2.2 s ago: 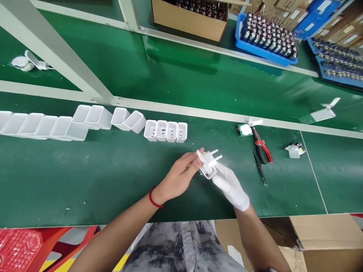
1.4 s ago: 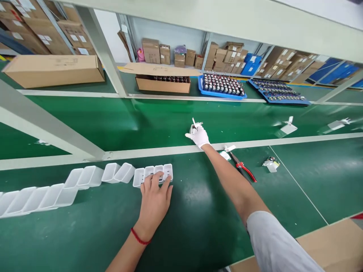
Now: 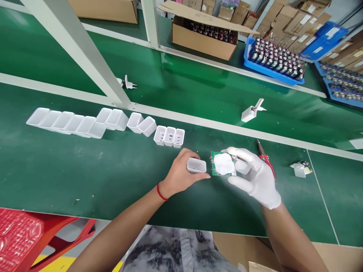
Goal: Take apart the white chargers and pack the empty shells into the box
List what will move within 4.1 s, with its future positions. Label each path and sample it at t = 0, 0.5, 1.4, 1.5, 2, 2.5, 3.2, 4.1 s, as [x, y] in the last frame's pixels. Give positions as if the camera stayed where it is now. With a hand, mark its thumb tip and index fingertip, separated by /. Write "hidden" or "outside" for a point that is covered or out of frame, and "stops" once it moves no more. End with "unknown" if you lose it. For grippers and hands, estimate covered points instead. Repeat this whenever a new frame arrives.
white charger shell: [196, 165] [202, 174] [203, 173] [204, 173] [204, 172] [207, 174] [210, 175] [210, 176]
circuit board with white plug cap: [223, 164] [230, 168] [216, 177] [216, 176] [214, 175] stops
left hand: [211, 177]/[199, 160] [204, 180]/[206, 158] [213, 186]/[215, 162] [214, 186]/[216, 162] [210, 183]/[215, 162] [214, 188]/[213, 161] [208, 173]/[214, 158] [206, 170]/[213, 156]
right hand: [227, 179]/[229, 152] [234, 182]/[235, 153] [226, 182]/[222, 177] [226, 182]/[223, 178] [221, 180]/[217, 173] [212, 181]/[208, 159] [207, 179]/[204, 170] [208, 175]/[202, 161]

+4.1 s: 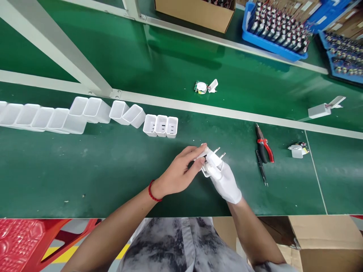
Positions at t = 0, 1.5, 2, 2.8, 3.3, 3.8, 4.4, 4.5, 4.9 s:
white charger shell: [208, 166] [196, 154] [224, 138] [326, 110] stops
white charger shell: [172, 127] [172, 127] [172, 127] [172, 127] [182, 141] [186, 158] [189, 165] [190, 164] [192, 163]
circuit board with white plug cap: [210, 163] [201, 149] [227, 126] [339, 102] stops
circuit board with white plug cap: [201, 88] [201, 88] [201, 88] [262, 92] [256, 111] [206, 159] [196, 183] [202, 178] [209, 171]
left hand: [203, 160]/[210, 144] [172, 172]/[177, 159] [186, 184]/[191, 172] [166, 141]/[170, 131] [182, 153]/[186, 154] [200, 170]/[181, 158] [191, 173]/[198, 153] [194, 172]/[201, 152] [196, 172]/[204, 150]
right hand: [205, 165]/[199, 150] [210, 158]/[211, 149] [237, 133]/[236, 121] [261, 102]/[260, 89] [253, 119]/[254, 105] [212, 167]/[214, 143] [211, 179]/[207, 156] [213, 175]/[208, 157] [211, 172]/[205, 153]

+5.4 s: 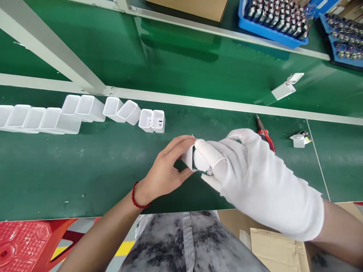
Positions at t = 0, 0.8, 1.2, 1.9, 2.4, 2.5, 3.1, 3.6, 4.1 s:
white charger shell: [189, 157] [191, 156] [199, 156] [200, 161] [199, 161] [198, 161] [218, 144] [215, 104] hidden
circuit board with white plug cap: [201, 159] [183, 154] [199, 155] [198, 155] [199, 157] [199, 157] [222, 124] [224, 87] hidden
left hand: [191, 165]/[199, 145] [200, 170]/[193, 141] [203, 170]/[202, 138] [195, 158]/[203, 142] [195, 157]/[202, 142] [192, 152]/[198, 139] [186, 147]/[192, 135] [162, 138]/[165, 127] [156, 138]/[161, 137]
right hand: [208, 160]/[207, 146] [229, 165]/[234, 126] [200, 162]/[198, 140] [194, 167]/[192, 160] [198, 162]/[192, 149] [200, 162]/[192, 148] [228, 134]/[216, 127] [218, 99]/[221, 87] unknown

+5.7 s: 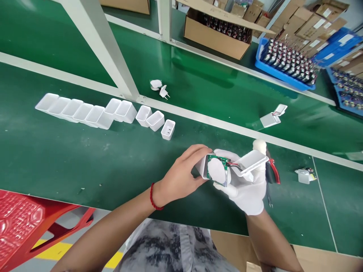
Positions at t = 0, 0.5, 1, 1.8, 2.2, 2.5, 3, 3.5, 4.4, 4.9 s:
white charger shell: [203, 166] [203, 166] [202, 164] [202, 164] [206, 166] [205, 164] [208, 163] [207, 163] [212, 167] [219, 162]
circuit board with white plug cap: [218, 169] [214, 166] [213, 163] [211, 163] [210, 162] [208, 160] [210, 160] [210, 160] [217, 167] [225, 158]
left hand: [207, 173]/[215, 153] [207, 173]/[215, 154] [207, 172]/[214, 153] [204, 171]/[214, 154] [207, 174]/[212, 155] [205, 173]/[210, 154] [210, 163]/[212, 151] [208, 164]/[214, 153] [210, 164]/[213, 154] [212, 153]/[212, 146]
right hand: [231, 183]/[230, 140] [237, 162]/[214, 151] [234, 169]/[218, 145] [220, 179]/[225, 142] [209, 185]/[237, 142] [205, 172]/[202, 157] [207, 170]/[203, 159] [204, 171]/[204, 158] [210, 167]/[205, 155] [208, 173]/[214, 152]

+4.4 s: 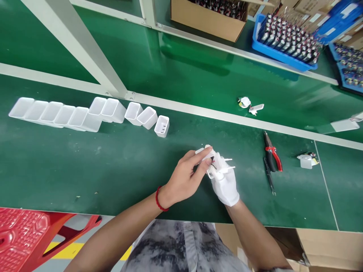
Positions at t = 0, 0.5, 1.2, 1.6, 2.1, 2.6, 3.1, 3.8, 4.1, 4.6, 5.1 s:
white charger shell: [210, 164] [218, 158] [276, 93] stops
white charger shell: [162, 126] [162, 126] [162, 126] [169, 146] [180, 152] [195, 162] [189, 161] [200, 171] stops
circuit board with white plug cap: [216, 165] [223, 154] [291, 77] stops
circuit board with white plug cap: [244, 102] [244, 102] [244, 102] [307, 97] hidden [218, 170] [221, 161] [224, 176] [215, 175] [213, 172] [210, 171]
left hand: [208, 160]/[211, 148] [210, 148]/[210, 140] [159, 135]/[162, 131] [174, 153]/[174, 152] [185, 159]/[181, 141] [204, 176]/[202, 150] [206, 166]/[193, 154] [209, 188]/[211, 154] [213, 181]/[213, 156] [213, 178]/[215, 156] [211, 178]/[213, 155]
right hand: [209, 163]/[203, 150] [207, 169]/[212, 146] [253, 103]/[262, 95] [272, 111]/[278, 108] [288, 155]/[281, 124] [223, 175]/[223, 153] [226, 169]/[233, 143] [228, 184]/[231, 160] [225, 182]/[217, 165] [221, 180]/[214, 164] [219, 178]/[214, 162]

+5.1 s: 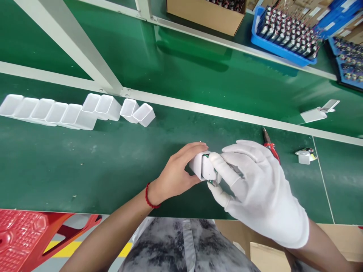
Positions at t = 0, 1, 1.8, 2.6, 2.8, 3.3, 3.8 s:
white charger shell: [198, 165] [199, 164] [200, 161] [207, 167] [208, 166] [208, 167] [204, 161]
circuit board with white plug cap: [209, 168] [211, 167] [203, 161] [212, 164] [213, 163] [214, 164] [206, 157]
left hand: [209, 175]/[211, 152] [211, 176]/[212, 151] [212, 176]/[206, 147] [207, 164]/[212, 152] [207, 167]/[214, 154] [207, 166]/[215, 152] [204, 155]/[204, 145]
right hand: [218, 175]/[212, 159] [219, 175]/[214, 157] [224, 183]/[246, 149] [201, 173]/[199, 148] [202, 174]/[200, 151] [206, 168]/[202, 155] [206, 172]/[209, 150]

